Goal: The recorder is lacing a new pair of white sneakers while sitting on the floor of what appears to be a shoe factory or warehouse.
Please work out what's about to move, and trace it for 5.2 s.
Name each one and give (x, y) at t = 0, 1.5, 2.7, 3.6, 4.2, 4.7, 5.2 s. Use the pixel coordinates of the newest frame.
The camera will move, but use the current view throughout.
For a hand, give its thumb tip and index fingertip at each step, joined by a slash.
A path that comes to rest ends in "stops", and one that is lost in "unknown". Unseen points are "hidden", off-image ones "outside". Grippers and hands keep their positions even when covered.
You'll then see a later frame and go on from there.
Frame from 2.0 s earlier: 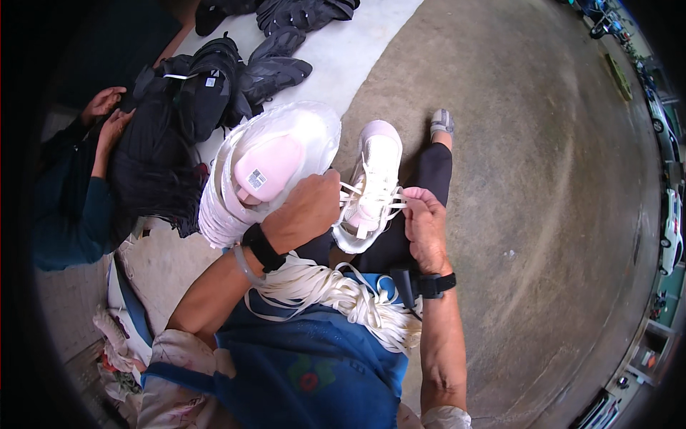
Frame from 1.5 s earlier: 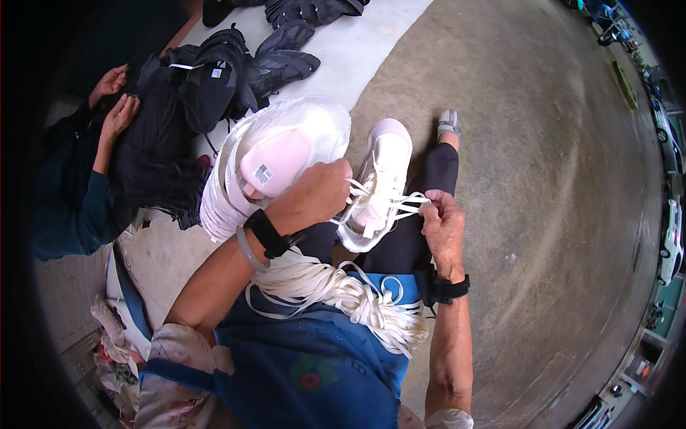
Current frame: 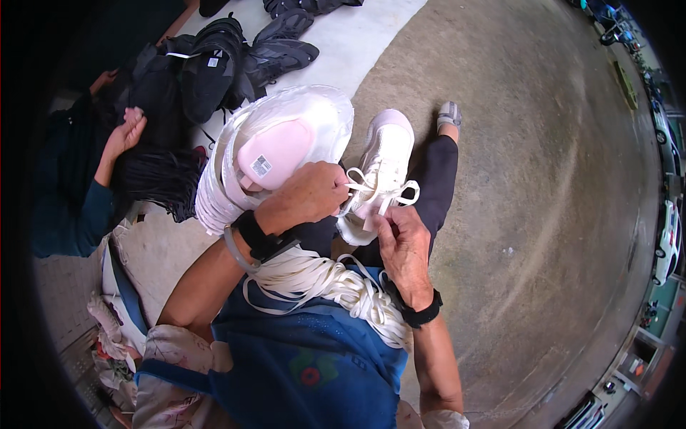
white and pink laced sneaker upper: (382, 175) (384, 171) (378, 175) (383, 180) (368, 200) (329, 175) (271, 157)
stack of white and pink sneaker uppers: (274, 157) (274, 157) (274, 157) (278, 149) (267, 163) (251, 169) (230, 180)
left hand: (345, 187)/(338, 197) (366, 204)/(356, 194) (335, 192)/(333, 189) (246, 157)/(220, 133) (198, 152)/(202, 141) (216, 172)/(211, 155) (212, 201)/(204, 180)
right hand: (378, 221)/(379, 215) (396, 206)/(399, 200) (403, 209)/(404, 214) (404, 205)/(402, 192) (385, 197)/(377, 176) (338, 156)/(336, 137) (247, 220)/(251, 173)

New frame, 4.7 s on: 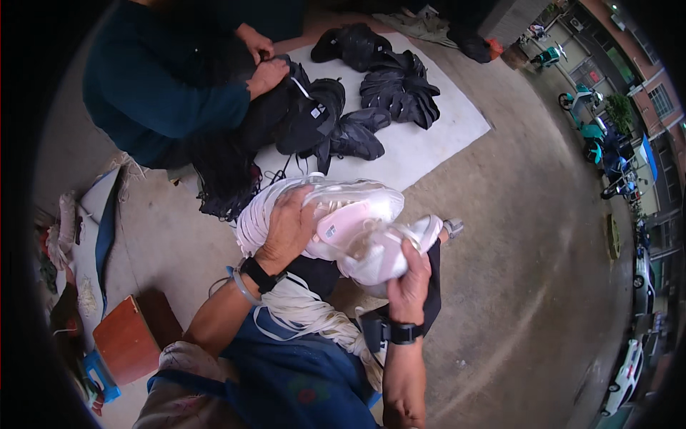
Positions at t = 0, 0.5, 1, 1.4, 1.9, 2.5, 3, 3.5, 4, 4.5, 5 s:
white and pink laced sneaker upper: (388, 250) (358, 220) (378, 291) (380, 295) (379, 301) (378, 310) (378, 311) (375, 305) (382, 291) stops
stack of white and pink sneaker uppers: (322, 217) (302, 215) (318, 229) (321, 235) (326, 234) (319, 244) (320, 240) (323, 226) stops
left hand: (309, 204)/(309, 189) (292, 221)/(294, 202) (282, 242)/(286, 220) (281, 250)/(288, 223) (291, 238)/(297, 212) (281, 248)/(281, 221) (289, 238)/(288, 211) (348, 249)/(364, 234) (356, 269)/(362, 260) (355, 262)/(366, 250) (358, 282)/(357, 271)
right hand: (403, 242)/(401, 229) (316, 250)/(336, 222) (368, 326)/(376, 304) (380, 327)/(380, 305) (369, 340)/(377, 310) (378, 340)/(372, 314) (376, 345)/(373, 319) (375, 337)/(372, 313) (372, 332)/(368, 309) (375, 330)/(367, 307) (380, 326)/(368, 307)

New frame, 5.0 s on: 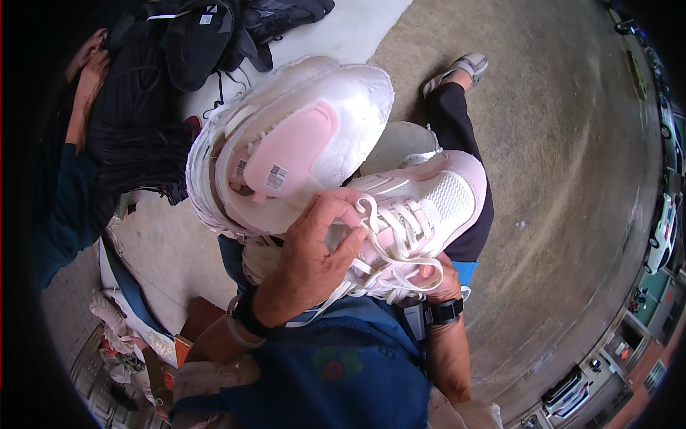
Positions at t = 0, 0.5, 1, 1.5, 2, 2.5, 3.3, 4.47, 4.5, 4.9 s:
white and pink laced sneaker upper: (403, 223) (412, 217) (411, 213) (413, 194) (409, 188) (412, 189) (415, 191) (417, 202) (418, 202) (416, 196)
left hand: (361, 232)/(351, 220) (359, 234)/(350, 218) (357, 221)/(350, 190) (352, 202)/(351, 180) (349, 202)/(352, 180) (352, 215)/(349, 196) (357, 217)/(351, 209) (361, 240)/(357, 213) (360, 240)/(357, 214) (358, 227)/(357, 207)
right hand: (419, 272)/(396, 233) (440, 256)/(425, 229) (425, 249)/(414, 220) (430, 224)/(408, 187) (435, 216)/(409, 171) (434, 218)/(411, 175) (438, 222)/(418, 174) (450, 237)/(419, 195) (450, 237)/(418, 196) (440, 231)/(416, 188)

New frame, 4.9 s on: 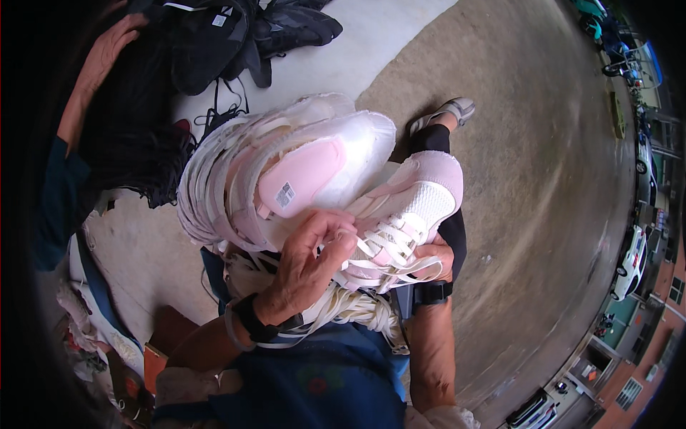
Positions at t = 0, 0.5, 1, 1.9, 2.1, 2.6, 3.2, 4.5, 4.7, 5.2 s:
white and pink laced sneaker upper: (401, 223) (403, 228) (406, 229) (402, 223) (406, 220) (399, 212) (399, 210) (418, 205) stops
left hand: (351, 245)/(351, 228) (355, 258)/(346, 247) (358, 266)/(339, 260) (345, 262)/(337, 218) (350, 253)/(344, 205) (353, 220)/(351, 209) (363, 219)/(357, 205) (390, 217)/(382, 205) (390, 225)/(387, 211) (389, 224)/(381, 208)
right hand: (418, 255)/(399, 216) (426, 260)/(407, 220) (432, 263)/(413, 222) (435, 257)/(415, 212) (428, 251)/(412, 211) (416, 240)/(401, 207) (416, 241)/(398, 206) (441, 254)/(463, 228) (407, 253)/(415, 228) (403, 265)/(412, 241)

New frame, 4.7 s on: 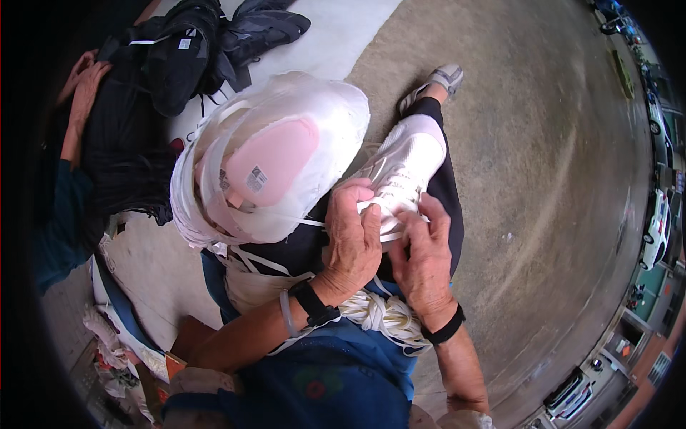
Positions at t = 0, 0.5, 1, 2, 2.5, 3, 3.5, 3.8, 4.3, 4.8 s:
left hand: (374, 209)/(367, 193) (370, 208)/(359, 191) (363, 211)/(352, 197) (373, 219)/(363, 193) (362, 211)/(358, 205) (369, 232)/(360, 211) (370, 271)/(375, 223) (367, 233)/(365, 196) (369, 211)/(363, 201) (367, 205)/(359, 197)
right hand: (398, 237)/(401, 209) (396, 251)/(400, 224) (399, 249)/(412, 220) (407, 250)/(411, 227) (402, 250)/(414, 221) (408, 250)/(415, 218) (408, 250)/(414, 221) (404, 252)/(407, 223) (398, 252)/(402, 222) (398, 253)/(401, 224)

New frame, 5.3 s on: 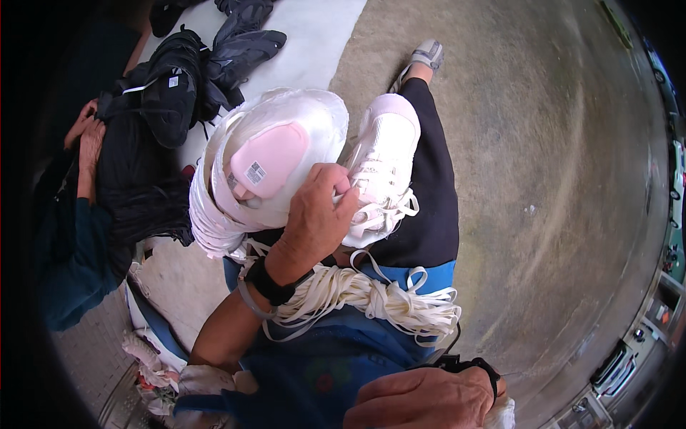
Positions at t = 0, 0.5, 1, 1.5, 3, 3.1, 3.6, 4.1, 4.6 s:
left hand: (355, 192)/(345, 186) (356, 192)/(345, 187) (357, 192)/(348, 187) (354, 192)/(343, 191) (358, 247)/(355, 234) (353, 239)/(350, 222) (345, 217)/(339, 187) (349, 210)/(346, 195) (341, 219)/(337, 208)
right hand: outside outside (388, 244)/(397, 213) (397, 220)/(403, 198) (392, 221)/(386, 203) (384, 221)/(376, 202) (390, 236)/(389, 228) (389, 246)/(388, 236) (416, 231)/(418, 206)

